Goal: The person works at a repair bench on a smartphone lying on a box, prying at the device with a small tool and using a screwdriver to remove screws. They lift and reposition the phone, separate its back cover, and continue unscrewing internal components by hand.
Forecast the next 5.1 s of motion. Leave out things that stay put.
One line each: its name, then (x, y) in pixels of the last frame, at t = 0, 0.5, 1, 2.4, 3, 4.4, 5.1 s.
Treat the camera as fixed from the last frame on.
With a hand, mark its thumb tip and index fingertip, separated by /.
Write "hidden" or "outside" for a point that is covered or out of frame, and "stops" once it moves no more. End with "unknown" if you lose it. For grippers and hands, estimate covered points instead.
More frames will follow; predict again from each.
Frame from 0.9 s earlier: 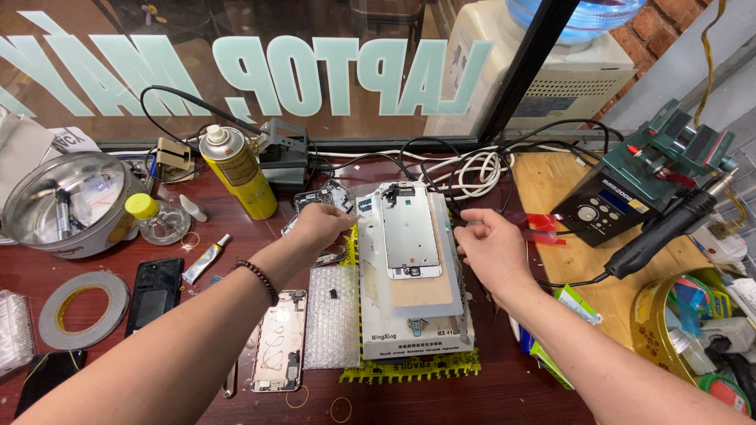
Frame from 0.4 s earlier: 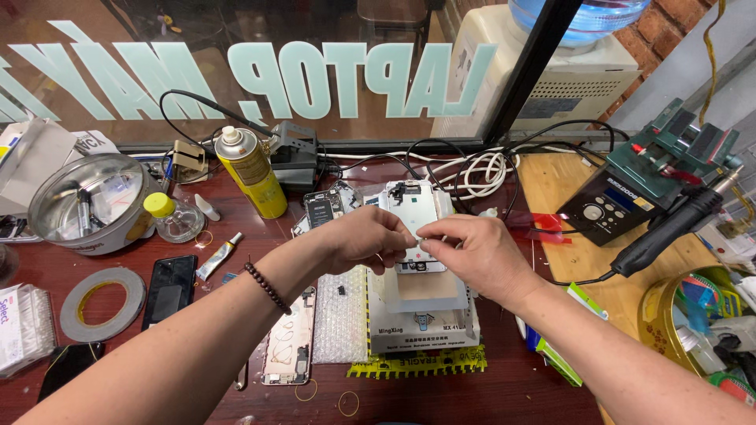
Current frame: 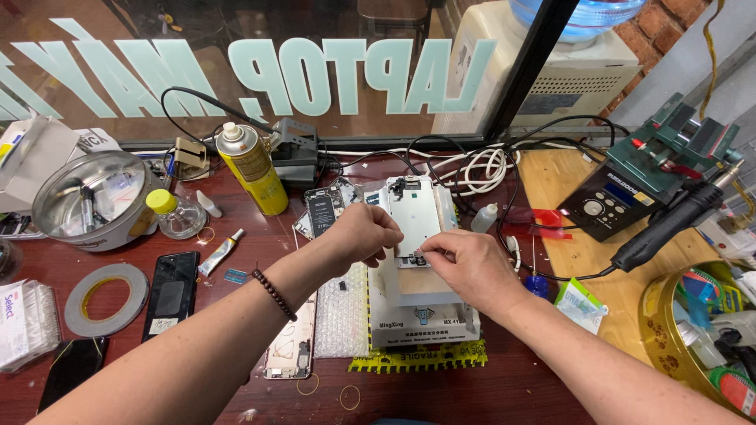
left hand: (401, 238)/(397, 241) (405, 255)/(399, 254) (409, 261)/(395, 254) (403, 260)/(394, 254) (410, 257)/(394, 254) (411, 260)/(394, 254) (408, 264)/(394, 255)

